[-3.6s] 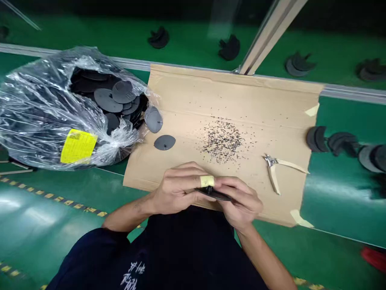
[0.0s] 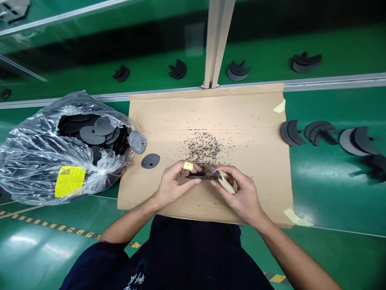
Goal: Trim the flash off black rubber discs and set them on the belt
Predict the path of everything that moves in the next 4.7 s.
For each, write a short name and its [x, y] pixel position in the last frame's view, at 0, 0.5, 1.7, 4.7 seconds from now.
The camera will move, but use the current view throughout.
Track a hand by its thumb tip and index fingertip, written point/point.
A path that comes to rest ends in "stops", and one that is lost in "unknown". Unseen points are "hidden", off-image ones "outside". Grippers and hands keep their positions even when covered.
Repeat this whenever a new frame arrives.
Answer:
cream-handled flush cutters: [224, 181] [225, 188] [221, 194] hidden
black disc and curved piece assembly: [201, 176] [197, 187] [200, 196] [105, 83]
black curved piece with stem: [121, 74] [121, 74] [121, 74] [139, 118]
left hand: [200, 178]/[197, 170] [192, 186]/[198, 178] [192, 192]/[200, 184] [127, 119]/[130, 110]
right hand: [214, 178]/[214, 169] [226, 185]/[219, 177] [225, 185]/[219, 181] unknown

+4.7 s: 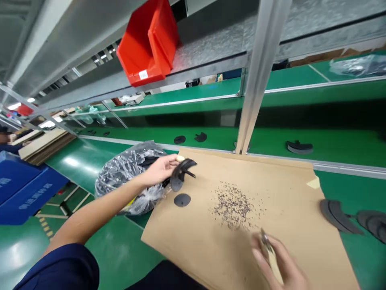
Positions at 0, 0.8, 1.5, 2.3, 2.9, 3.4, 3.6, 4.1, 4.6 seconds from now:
cream-handled flush cutters: hidden [230, 239] [238, 235] [231, 245] [232, 248] [236, 279] [236, 280] [239, 280] [239, 277]
black oval rubber disc: [182, 200] [182, 200] [178, 201] [209, 247] [213, 244] [213, 251] [213, 253] [214, 255] [216, 255]
black curved piece with stem: [183, 168] [210, 240] [213, 237] [207, 255] [212, 251] [209, 243] [209, 245] [210, 247] [212, 247]
left hand: [184, 169]/[184, 163] [202, 237]/[211, 236] [176, 200]/[177, 196] [206, 234]/[222, 235] [209, 237]/[220, 221] [215, 256]/[223, 240] [213, 252]/[222, 240] [217, 255]/[222, 243] [217, 253]/[224, 242]

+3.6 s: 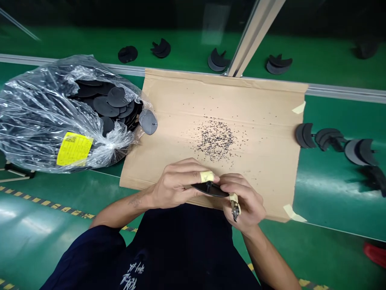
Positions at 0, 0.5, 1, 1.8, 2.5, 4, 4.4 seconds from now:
cream-handled flush cutters: [234, 206] [237, 205] [235, 202] [239, 190] [235, 187] stops
left hand: [210, 188]/[224, 178] [214, 190]/[223, 181] [215, 190]/[225, 179] [213, 191]/[213, 180] [215, 190]/[214, 179] [206, 184]/[214, 174] [208, 187]/[215, 176]
right hand: [218, 191]/[219, 187] [221, 190]/[222, 189] [220, 190]/[221, 189] [232, 185]/[228, 176] [237, 180]/[231, 183] [233, 177]/[229, 173] [236, 175]/[231, 172]

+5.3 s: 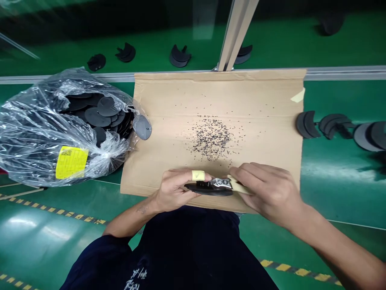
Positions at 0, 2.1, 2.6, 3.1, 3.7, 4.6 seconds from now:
cream-handled flush cutters: [233, 184] hidden hidden [248, 172] [241, 177] [237, 178]
black oval rubber disc: [208, 188] [145, 61] [133, 61] stops
black oval rubber disc: [142, 126] [142, 126] [142, 126] [142, 126] [148, 122] [203, 169]
black curved piece with stem: [205, 185] [145, 61] [133, 61] stops
black curved piece with stem: [126, 53] hidden [131, 41] outside [213, 198] [212, 192]
left hand: [208, 187]/[214, 175] [147, 55]/[145, 52] [145, 44]/[140, 38] [125, 33]/outside [150, 131]/[158, 133] [206, 165]/[209, 156]

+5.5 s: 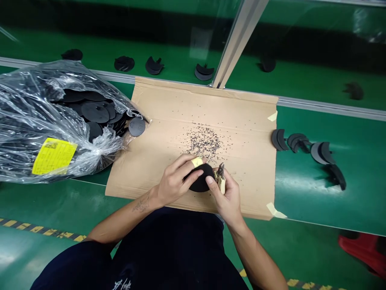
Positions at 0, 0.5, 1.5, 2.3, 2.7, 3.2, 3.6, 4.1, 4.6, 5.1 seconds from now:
cream-handled flush cutters: [221, 179] [222, 181] [229, 203] [230, 203] [220, 209] [222, 193] [220, 192] [216, 171] [218, 165] [228, 178]
black oval rubber disc: [201, 177] [204, 179] [205, 194] [196, 202] [196, 195] [194, 192] [196, 192] [184, 177] [192, 163] [196, 175]
black curved piece with stem: [203, 184] [205, 185] [204, 193] [196, 203] [196, 195] [194, 192] [196, 192] [184, 177] [192, 163] [196, 175]
left hand: [201, 170]/[208, 160] [203, 173]/[207, 161] [211, 198]/[215, 186] [203, 198]/[206, 195] [195, 196]/[209, 191] [197, 196]/[204, 183] [197, 196]/[203, 182] [193, 177]/[199, 165] [194, 159]/[193, 151] [196, 168]/[205, 160]
right hand: [206, 174]/[209, 178] [206, 173]/[210, 178] [209, 194]/[213, 192] [205, 198]/[211, 192] [211, 195]/[207, 196] [222, 187]/[217, 185] [222, 184]/[218, 186] [226, 166]/[219, 170] [208, 167]/[210, 161] [217, 174]/[213, 169]

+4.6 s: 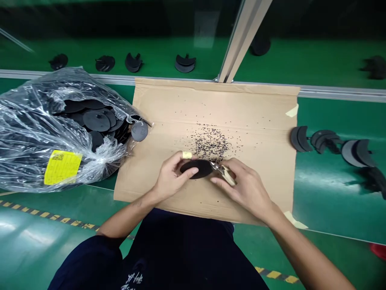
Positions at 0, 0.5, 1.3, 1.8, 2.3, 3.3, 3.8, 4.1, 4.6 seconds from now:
cream-handled flush cutters: [224, 172] [235, 192] [220, 179] [225, 169] [223, 180] hidden hidden [215, 179] [231, 191]
black oval rubber disc: [197, 168] [201, 182] [206, 185] [200, 181] [200, 177] [146, 67] stops
black curved piece with stem: [197, 168] [201, 182] [204, 184] [200, 181] [200, 177] [146, 67] stops
black curved piece with stem: [133, 63] [133, 63] [133, 63] [133, 63] [133, 63] [129, 50] [127, 44] [182, 166] [204, 192]
left hand: [197, 168]/[196, 159] [200, 178]/[209, 170] [204, 183]/[214, 172] [199, 179]/[211, 170] [203, 185]/[206, 180] [146, 56]/[142, 49] [124, 37]/[121, 34] [175, 161]/[173, 158] [138, 130]/[142, 124]
right hand: [214, 175]/[216, 168] [222, 186]/[217, 181] [231, 167]/[224, 172] [236, 162]/[229, 167] [209, 178]/[210, 176] unknown

